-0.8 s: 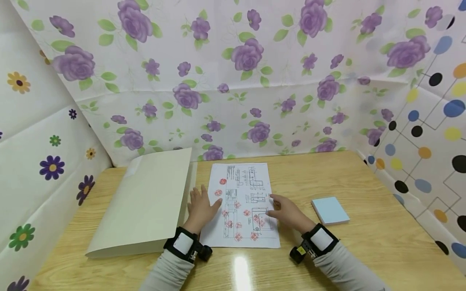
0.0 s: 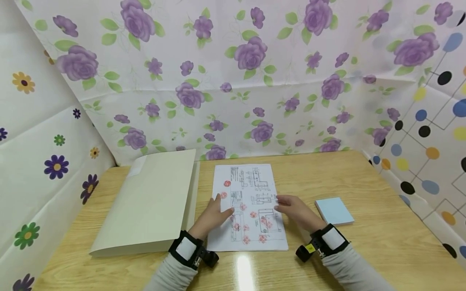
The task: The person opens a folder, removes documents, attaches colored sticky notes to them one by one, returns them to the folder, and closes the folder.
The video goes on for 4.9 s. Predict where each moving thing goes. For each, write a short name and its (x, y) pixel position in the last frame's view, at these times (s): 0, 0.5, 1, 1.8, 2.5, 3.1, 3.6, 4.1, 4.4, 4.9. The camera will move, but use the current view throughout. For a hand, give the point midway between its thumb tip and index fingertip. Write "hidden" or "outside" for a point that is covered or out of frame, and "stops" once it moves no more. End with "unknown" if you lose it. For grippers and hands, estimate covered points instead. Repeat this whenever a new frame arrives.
white printed document with red stamps: (246, 206) (251, 210) (254, 214) stops
light blue sticky note: (334, 210) (334, 210) (334, 210) (334, 210) (334, 210) (324, 209) (324, 208) (324, 209) (328, 209) (314, 208)
left hand: (223, 199) (230, 202) (235, 207) (230, 206) (225, 203) (225, 205) (226, 206) (227, 206) (227, 207) (231, 208)
right hand: (272, 200) (275, 203) (278, 207) (287, 200) (311, 196) (319, 205) (319, 207) (322, 207) (326, 206) (309, 203)

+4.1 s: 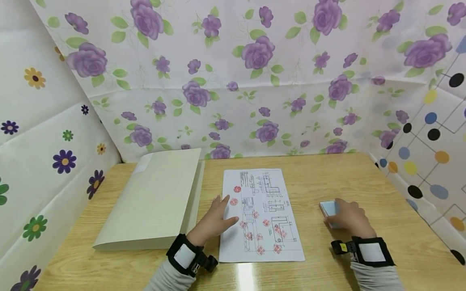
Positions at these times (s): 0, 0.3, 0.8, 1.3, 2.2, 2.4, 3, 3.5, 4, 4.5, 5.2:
light blue sticky note: (330, 210) (334, 211) (320, 209) (301, 214) (278, 223) (276, 225) (272, 230) (269, 231) (267, 226) (266, 222) (262, 214)
left hand: (231, 206) (231, 206) (235, 207) (240, 211) (263, 227) (264, 229) (264, 237) (262, 240) (264, 241) (260, 230) (254, 219)
right hand: (326, 208) (331, 208) (314, 204) (295, 209) (274, 221) (273, 223) (264, 226) (260, 228) (256, 224) (260, 216) (266, 213)

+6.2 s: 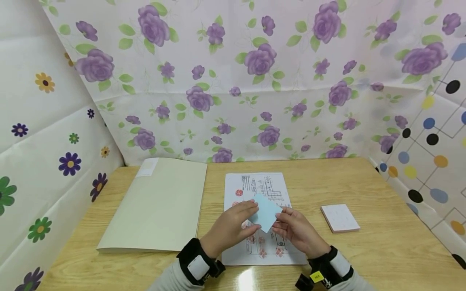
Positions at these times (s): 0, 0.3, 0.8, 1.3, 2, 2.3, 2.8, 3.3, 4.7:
light blue sticky note: (266, 213) (264, 209) (263, 209) (262, 212) (260, 212) (263, 216) (263, 218) (267, 218) (290, 208)
light blue sticky note: hidden hidden hidden hidden (260, 225) (255, 222) (250, 217) (247, 214) (231, 206)
left hand: (256, 216) (259, 213) (261, 216) (260, 218) (258, 218) (254, 215) (245, 213) (236, 209) (219, 201)
right hand: (271, 210) (268, 209) (262, 212) (260, 215) (261, 214) (262, 214) (268, 214) (275, 213) (301, 208)

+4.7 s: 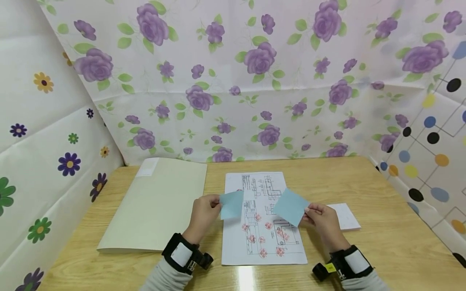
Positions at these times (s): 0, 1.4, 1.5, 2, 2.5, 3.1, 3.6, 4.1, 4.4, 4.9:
light blue sticky note: (291, 208) (318, 185) (318, 185) (318, 189) stops
light blue sticky note: (232, 205) (231, 204) (231, 204) (231, 205) (232, 205) (234, 201) (247, 197) (253, 203) (254, 204) (246, 203)
left hand: (219, 201) (219, 200) (219, 201) (220, 202) (221, 201) (223, 199) (234, 197) (239, 204) (241, 207) (226, 197)
right hand: (301, 208) (323, 188) (323, 189) (323, 191) (326, 192) (307, 190) (272, 195) (259, 199) (261, 199) (256, 203)

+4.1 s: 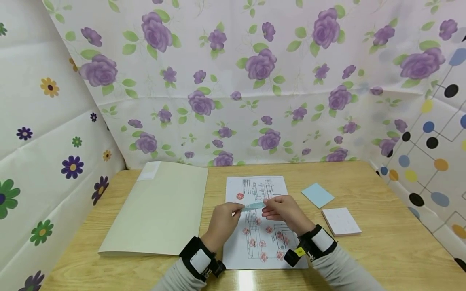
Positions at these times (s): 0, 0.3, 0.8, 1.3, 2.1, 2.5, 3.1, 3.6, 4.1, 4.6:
light blue sticky note: (253, 206) (255, 207) (246, 206) (242, 213) (244, 223) (244, 223) (245, 225) (246, 225) (241, 226) (240, 225)
left hand: (240, 207) (241, 210) (227, 200) (228, 209) (237, 221) (237, 221) unknown
right hand: (260, 202) (262, 203) (257, 206) (249, 210) (248, 213) (248, 212) (247, 214) (245, 209) (240, 222) (239, 222)

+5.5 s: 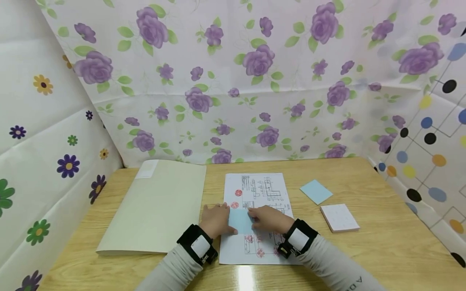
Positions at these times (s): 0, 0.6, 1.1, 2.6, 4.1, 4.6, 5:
white printed document with red stamps: (258, 217) (259, 218) (259, 224) (259, 229) stops
light blue sticky note: (240, 221) (241, 222) (239, 228) (239, 232) stops
pale pink sticky note stack: (340, 217) (340, 217) (340, 217) (340, 217) (331, 217) (332, 218) (329, 215)
left hand: (231, 219) (229, 222) (227, 227) stops

